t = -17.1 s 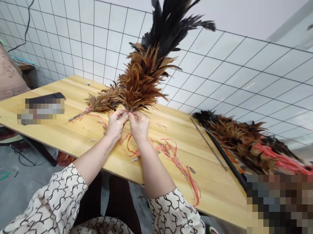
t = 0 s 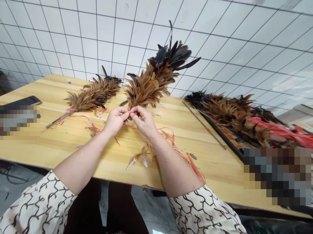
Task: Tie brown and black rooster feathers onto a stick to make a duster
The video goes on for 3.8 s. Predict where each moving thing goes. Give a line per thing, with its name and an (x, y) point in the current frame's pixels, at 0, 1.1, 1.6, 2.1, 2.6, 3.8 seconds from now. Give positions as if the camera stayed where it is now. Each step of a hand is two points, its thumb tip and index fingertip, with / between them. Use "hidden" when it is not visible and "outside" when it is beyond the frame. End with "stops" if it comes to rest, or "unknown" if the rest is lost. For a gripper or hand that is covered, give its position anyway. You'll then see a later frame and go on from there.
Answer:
brown and black feather duster: (152, 81) (151, 79) (143, 78) (133, 80) (123, 77) (135, 77)
red plastic string: (129, 113) (129, 112) (127, 112) (122, 115) (142, 110) (134, 117)
left hand: (133, 112)/(128, 114) (130, 111)/(127, 114) (128, 110)/(124, 113) (124, 108)/(119, 111) (119, 105)/(115, 107) (124, 107)/(117, 111)
right hand: (131, 114)/(131, 116) (128, 112)/(130, 117) (127, 111)/(131, 116) (121, 118)/(126, 127) (160, 98)/(162, 111) (145, 111)/(145, 106)

